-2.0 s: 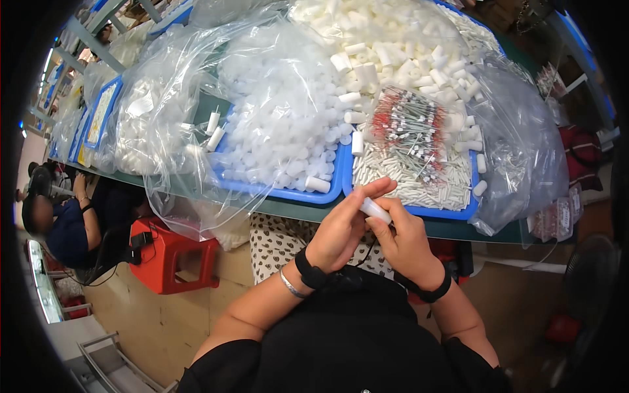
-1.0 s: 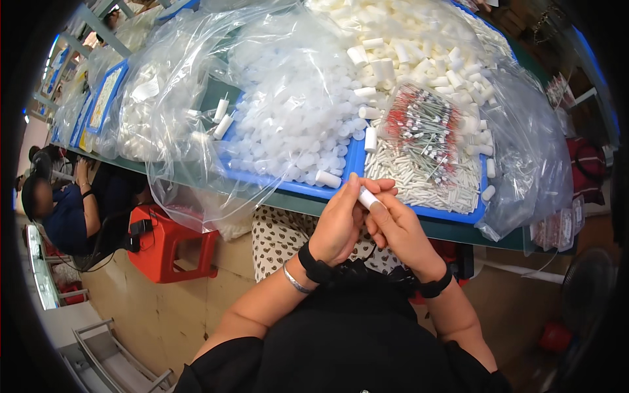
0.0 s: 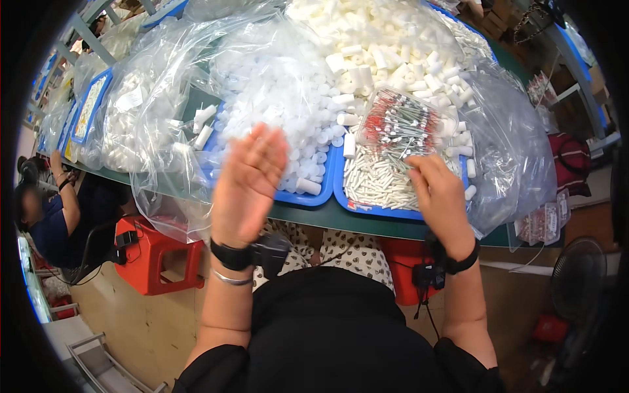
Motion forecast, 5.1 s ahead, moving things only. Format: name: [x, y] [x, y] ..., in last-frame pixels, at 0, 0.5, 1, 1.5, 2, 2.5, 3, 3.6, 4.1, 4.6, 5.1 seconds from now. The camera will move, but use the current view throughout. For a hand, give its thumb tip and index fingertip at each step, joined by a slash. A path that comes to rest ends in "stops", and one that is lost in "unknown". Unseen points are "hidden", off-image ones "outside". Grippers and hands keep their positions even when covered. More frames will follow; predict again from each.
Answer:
translucent round plastic cap: hidden hidden hidden [331, 190] [337, 191] [350, 202] [358, 202] [328, 188] [324, 183] [318, 179] [318, 179]
thin red-tipped wire component: hidden hidden [408, 159] [361, 205] [361, 207] [362, 209] [362, 204] [338, 189] [335, 188] [331, 185] [331, 184]
small white sleeve tube: hidden hidden hidden hidden hidden hidden hidden hidden hidden [375, 188] [360, 192]
left hand: [228, 145]/[265, 127] [314, 176]/[313, 160] [303, 167]/[309, 156] [317, 185]/[325, 177] [323, 186]/[340, 179] [340, 198]/[350, 188] [346, 201]/[361, 196] [320, 187]/[330, 175] [316, 183]/[327, 172] [310, 181]/[320, 172] [308, 181]/[319, 172]
right hand: [412, 176]/[410, 164] [405, 158]/[406, 151] [401, 175]/[411, 158] [370, 212]/[365, 197] [373, 213]/[378, 210] [374, 212]/[378, 208] [366, 210]/[370, 210] [373, 173]/[378, 175] [370, 178]/[372, 178] [369, 188]/[370, 183] [368, 195]/[369, 190]

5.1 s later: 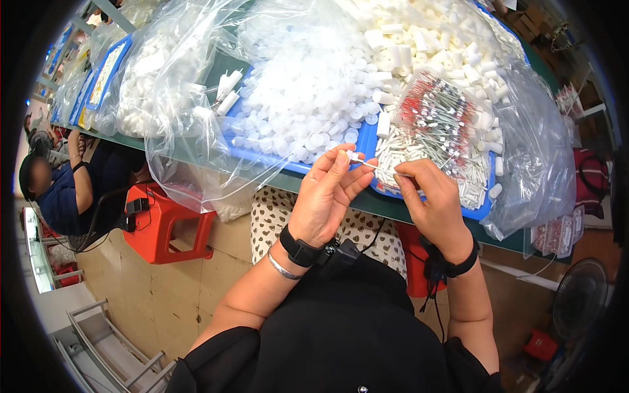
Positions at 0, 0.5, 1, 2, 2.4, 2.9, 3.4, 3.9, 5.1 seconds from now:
white plastic cylinder housing: [335, 161] [335, 161] [335, 161] [355, 150] [386, 173] [385, 185] [381, 190] [378, 193] [396, 200]
translucent round plastic cap: [350, 155] [347, 155] [362, 173] [336, 163] [369, 177] [379, 176] [370, 177] [363, 185] [377, 189]
thin red-tipped wire component: [364, 162] [360, 162] [368, 178] [345, 175] [376, 192] hidden hidden hidden hidden
small white sleeve tube: [393, 173] [388, 172] [377, 176] [352, 184] [380, 201] hidden hidden hidden hidden
left hand: [340, 156]/[351, 147] [338, 156]/[349, 148] [350, 172]/[360, 155] [328, 162]/[342, 151] [361, 176]/[374, 168] [372, 177]/[383, 167] [380, 189]/[383, 169] [376, 183]/[383, 184] [394, 182]/[404, 192]
right hand: [401, 178]/[403, 172] [399, 178]/[400, 172] [379, 175]/[367, 184] [359, 160]/[360, 146] [379, 182]/[388, 175] [391, 193]/[397, 185] [458, 187]/[454, 181] [523, 178]/[526, 173] [419, 217]/[422, 191]

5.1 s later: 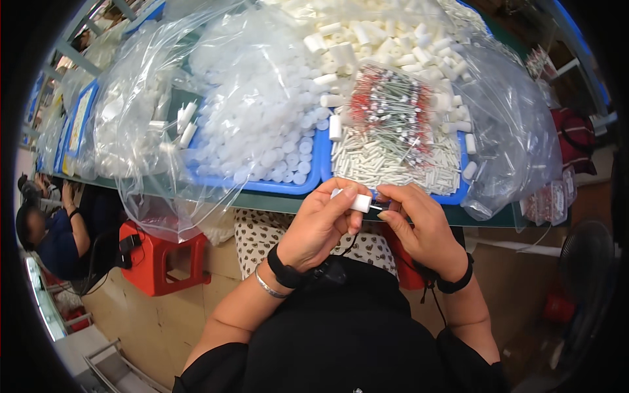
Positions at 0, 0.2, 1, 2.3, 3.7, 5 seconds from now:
white plastic cylinder housing: [357, 201] [348, 197] [363, 215] [354, 206] [283, 172] [165, 148]
translucent round plastic cap: [335, 195] [325, 192] [348, 215] hidden hidden hidden
small clear plastic tip: [381, 201] [368, 199] hidden hidden hidden hidden
left hand: [350, 184]/[365, 192] [337, 180]/[354, 189] [376, 224]/[379, 194] [335, 188]/[362, 170] [243, 155]/[286, 149] [303, 161]/[302, 158]
right hand: [385, 215]/[382, 188] [374, 215]/[372, 188] [368, 223]/[365, 208] [350, 213]/[356, 197] [321, 217]/[328, 188] [427, 153]/[428, 149]

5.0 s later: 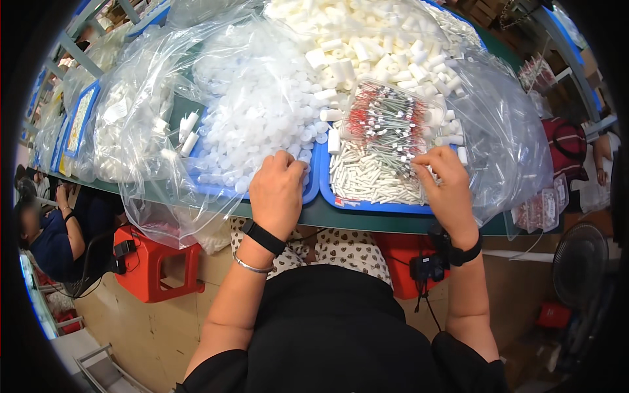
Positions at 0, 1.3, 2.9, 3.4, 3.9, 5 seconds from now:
translucent round plastic cap: hidden hidden [340, 205] [344, 209] [345, 207] [305, 185]
thin red-tipped wire component: hidden [395, 169] [379, 203] [365, 215] [352, 210] [319, 187]
left hand: [302, 172]/[301, 170] [290, 164]/[295, 154] [327, 199]/[339, 194] [334, 203]/[344, 196] [335, 204]/[353, 199] [297, 181]/[310, 172]
right hand: [421, 166]/[421, 162] [391, 180]/[393, 170] [374, 206]/[373, 201] [356, 218]/[359, 210] [353, 216]/[354, 214] [369, 183]/[372, 177]

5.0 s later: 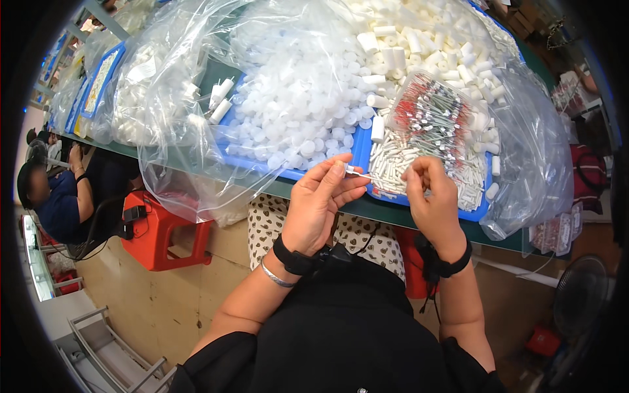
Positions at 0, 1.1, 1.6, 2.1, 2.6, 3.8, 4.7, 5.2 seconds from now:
white plastic cylinder housing: [491, 191] [491, 191] [491, 191] [491, 191] [492, 179] [389, 225] [378, 210] [382, 203]
translucent round plastic cap: [344, 169] [377, 188] [361, 182] [357, 180] [356, 180] [379, 209] [356, 201] [360, 196]
thin red-tipped wire component: [359, 174] [386, 192] [374, 194] [369, 192] [370, 191] hidden hidden hidden
small white sleeve tube: [405, 175] hidden [379, 199] [375, 198] [376, 196] hidden hidden hidden
left hand: [338, 165]/[350, 157] [372, 189]/[381, 174] [352, 173]/[367, 169] [348, 173]/[362, 168] [348, 173]/[362, 166] [371, 204]/[382, 202] [371, 199]/[380, 201] [373, 186]/[380, 197]
right hand: [409, 177]/[412, 172] [394, 195]/[384, 198] [495, 196]/[492, 183] [506, 187]/[507, 173] [493, 182]/[494, 170] [396, 220]/[393, 215] [499, 173]/[502, 161] [416, 224]/[414, 204]

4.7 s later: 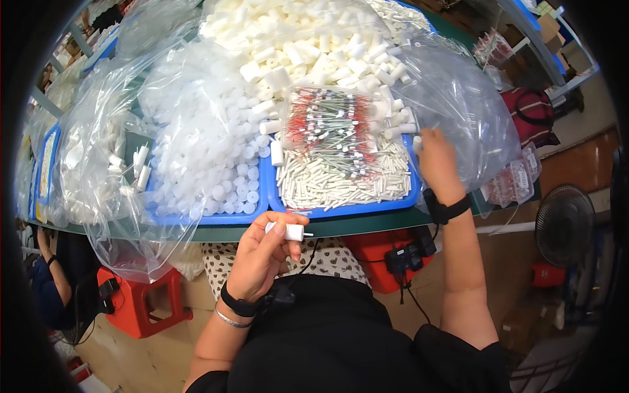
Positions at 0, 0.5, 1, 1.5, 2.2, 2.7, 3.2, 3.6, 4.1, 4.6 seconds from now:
white plastic cylinder housing: [289, 232] [281, 227] [267, 223] [267, 225] [286, 239] [274, 249] [249, 242] [265, 230] [273, 225] [268, 225]
translucent round plastic cap: [269, 229] [273, 223] [263, 222] [269, 226] [290, 237] hidden hidden hidden [279, 213] hidden
small clear plastic tip: hidden [322, 224] [307, 214] [302, 216] hidden hidden hidden hidden hidden hidden
left hand: [282, 223]/[294, 222] [281, 210]/[292, 219] [271, 211]/[284, 208] [285, 217]/[287, 209] [309, 237]/[316, 206] [291, 215]/[320, 194] [267, 206]/[298, 191] [264, 206]/[293, 189] [260, 208]/[290, 189] [268, 206]/[302, 195]
right hand: [427, 150]/[427, 138] [337, 233]/[327, 215] [318, 229]/[315, 209] [313, 227]/[309, 211] [308, 241]/[301, 227] [307, 230]/[305, 218] [287, 228]/[281, 209] [287, 226]/[285, 208] [287, 222]/[285, 214] [281, 230]/[287, 220]

